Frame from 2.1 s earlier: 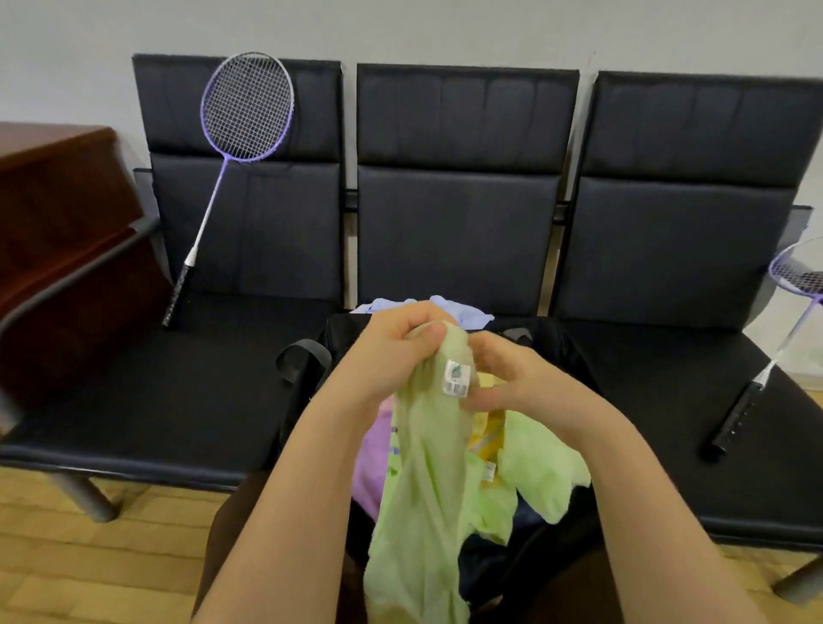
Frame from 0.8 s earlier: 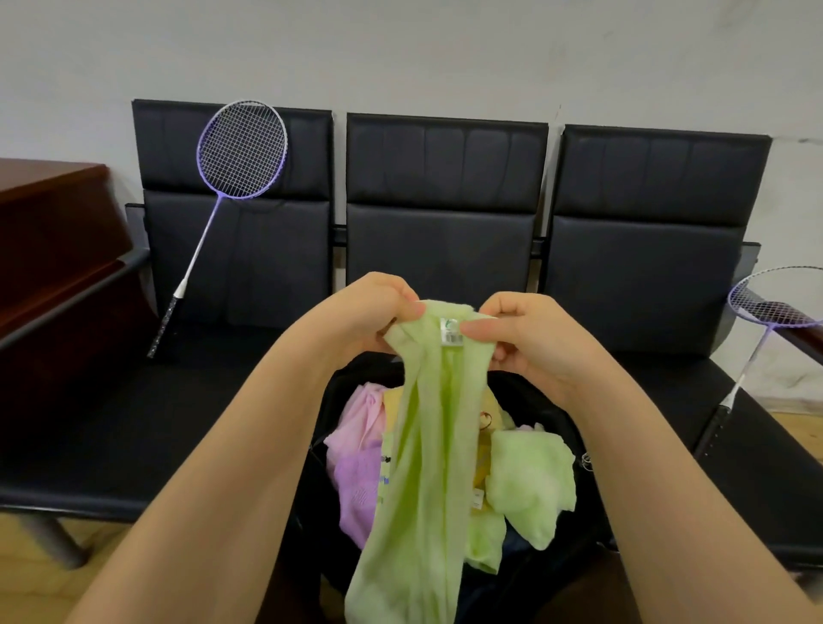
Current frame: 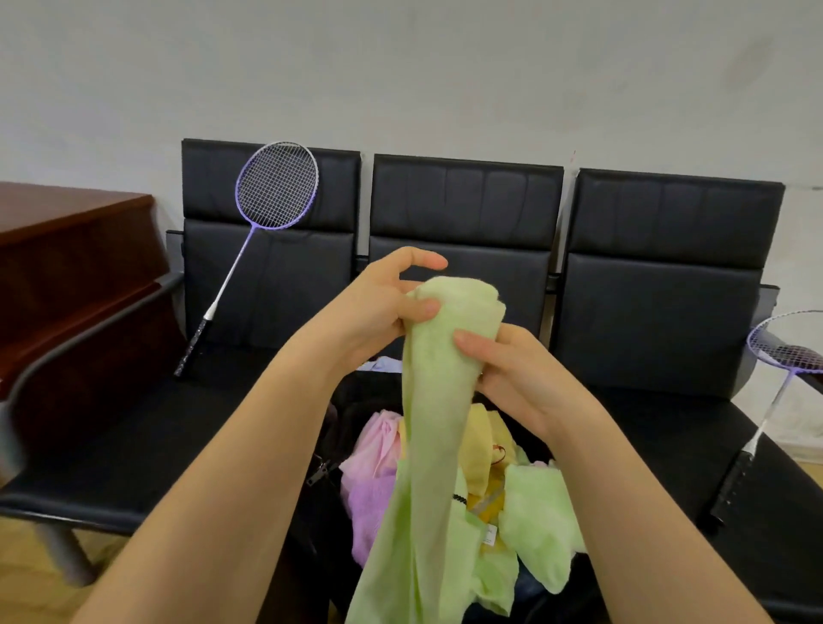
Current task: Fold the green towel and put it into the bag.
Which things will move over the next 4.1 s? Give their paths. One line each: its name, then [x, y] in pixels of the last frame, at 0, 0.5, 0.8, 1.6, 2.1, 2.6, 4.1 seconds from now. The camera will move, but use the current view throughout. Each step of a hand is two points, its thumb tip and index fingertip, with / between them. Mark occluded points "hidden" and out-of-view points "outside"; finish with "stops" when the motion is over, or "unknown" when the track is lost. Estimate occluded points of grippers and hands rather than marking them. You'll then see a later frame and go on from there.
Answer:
light green towel: [431, 450] [443, 354] [439, 354] [405, 349] [457, 297] [473, 291] [462, 360]
left hand: [435, 306]/[448, 268] [469, 304]/[474, 298] [472, 262]/[476, 264] [406, 176]/[392, 177] [472, 124]/[460, 142] [513, 52]/[450, 15] [491, 218]/[464, 153]
right hand: [451, 333]/[434, 325] [494, 159]/[479, 161] [527, 155]/[501, 170] [433, 187]/[433, 185] [495, 81]/[494, 81] [497, 112]/[507, 105] [474, 234]/[482, 178]

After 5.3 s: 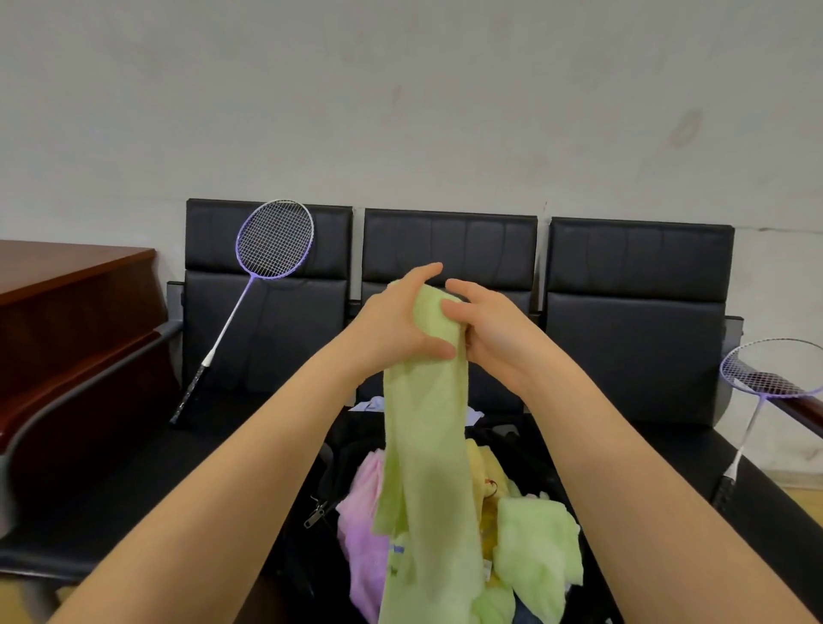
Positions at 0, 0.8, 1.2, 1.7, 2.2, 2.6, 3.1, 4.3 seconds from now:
light green towel: [428, 437] [428, 433] [437, 431] [447, 426] [439, 436] [442, 454] [441, 458] [444, 474]
left hand: [452, 345]/[441, 258] [458, 314]/[456, 303] [459, 310]/[450, 283] [465, 340]/[460, 335] [444, 321]/[445, 325] [447, 390]/[442, 375] [444, 393]/[423, 359] [434, 406]/[424, 391]
right hand: [440, 307]/[443, 283] [463, 266]/[452, 274] [451, 344]/[445, 294] [460, 314]/[457, 311] [447, 345]/[440, 340] [467, 320]/[442, 346] [464, 375]/[471, 349] [454, 420]/[443, 402]

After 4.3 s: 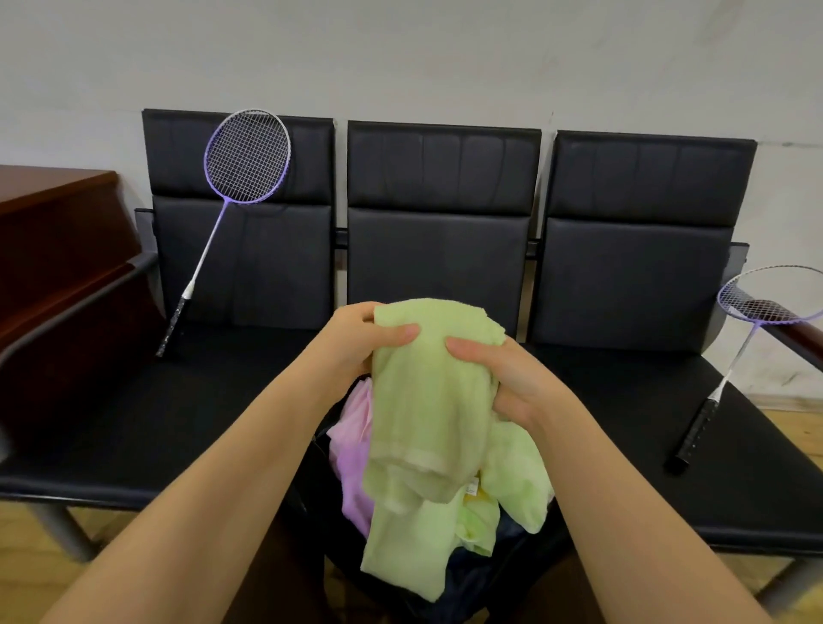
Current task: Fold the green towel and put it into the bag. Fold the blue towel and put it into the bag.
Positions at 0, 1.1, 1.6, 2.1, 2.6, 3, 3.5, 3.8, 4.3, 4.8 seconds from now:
light green towel: [431, 399] [425, 477] [493, 432] [493, 428] [485, 422] stops
black duffel bag: [495, 560] [495, 560] [495, 560] [495, 560] [495, 560] [495, 560] [436, 466] [446, 452] [441, 463] [435, 458]
left hand: [420, 329]/[411, 315] [422, 471]/[422, 458] [472, 387]/[461, 406] [467, 395]/[462, 412] [468, 403]/[454, 399] [415, 534]/[412, 572] [406, 547]/[409, 590] [417, 488]/[408, 533] [437, 447]/[432, 494] [401, 310]/[403, 333]
right hand: [442, 344]/[431, 327] [429, 439]/[427, 436] [501, 400]/[532, 387] [495, 403]/[516, 397] [516, 416]/[517, 434] [457, 523]/[448, 570] [460, 515]/[459, 569] [495, 484]/[481, 547] [461, 447]/[463, 513] [441, 314]/[444, 344]

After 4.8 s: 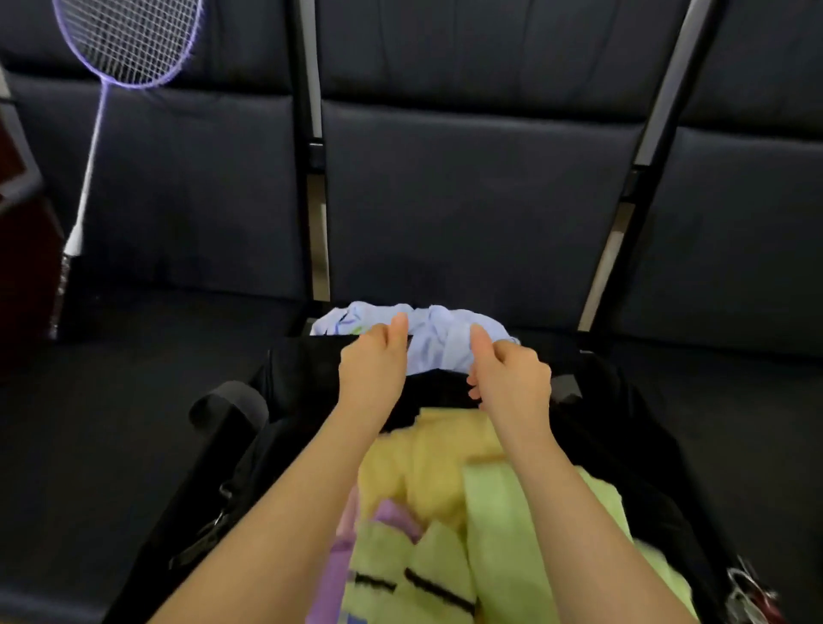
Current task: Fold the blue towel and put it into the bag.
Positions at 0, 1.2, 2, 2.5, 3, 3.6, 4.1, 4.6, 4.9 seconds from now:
light blue striped towel: [424, 335] [441, 333] [401, 431] outside outside outside outside outside outside
left hand: [399, 311]/[402, 343] [435, 326]/[429, 344] [409, 329]/[426, 371] [342, 585]/outside outside outside outside outside outside
right hand: [472, 322]/[473, 377] [480, 321]/[468, 337] [443, 345]/[437, 431] [404, 533]/[375, 553] outside outside outside outside outside

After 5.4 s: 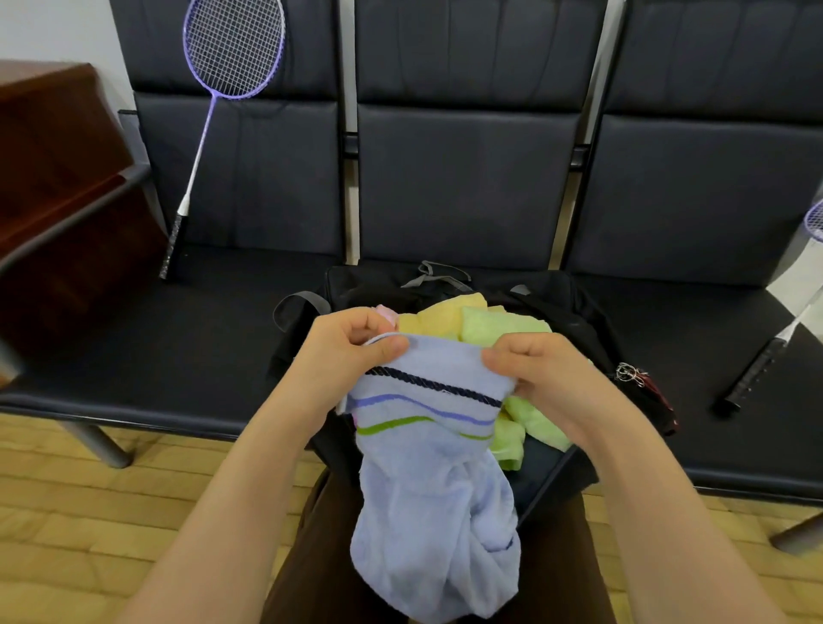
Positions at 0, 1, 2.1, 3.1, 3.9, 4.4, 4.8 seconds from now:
light blue striped towel: [433, 479] [437, 496] [429, 495] [430, 482] outside outside outside
left hand: [406, 335]/[404, 343] [457, 361]/[450, 376] [416, 335]/[427, 332] [417, 338]/[421, 319] outside outside outside
right hand: [467, 357]/[497, 381] [446, 344]/[456, 360] [424, 377]/[415, 361] [459, 349]/[469, 339] outside outside outside

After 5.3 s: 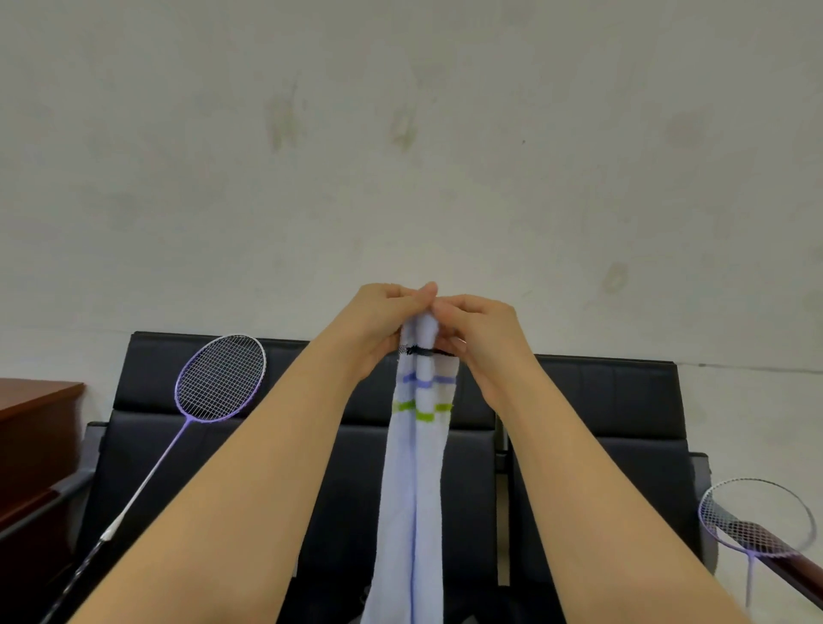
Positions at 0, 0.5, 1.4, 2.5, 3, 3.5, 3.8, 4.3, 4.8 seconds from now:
light blue striped towel: [414, 470] [406, 487] [407, 524] [414, 470] [433, 525] [440, 558] [425, 610] [413, 623] [405, 570]
left hand: [436, 294]/[435, 309] [414, 321]/[410, 294] [383, 331]/[405, 328] [414, 320]/[426, 327] [424, 391]/[410, 394] [420, 390]/[420, 401] [441, 476]/[412, 409] [431, 490]/[402, 410] [400, 436]/[405, 414]
right hand: [436, 308]/[423, 310] [440, 331]/[427, 331] [418, 401]/[408, 403] [450, 325]/[436, 338] [461, 358]/[442, 366] [450, 414]/[452, 402] [455, 415]/[455, 394] [428, 443]/[428, 411] [422, 453]/[418, 423]

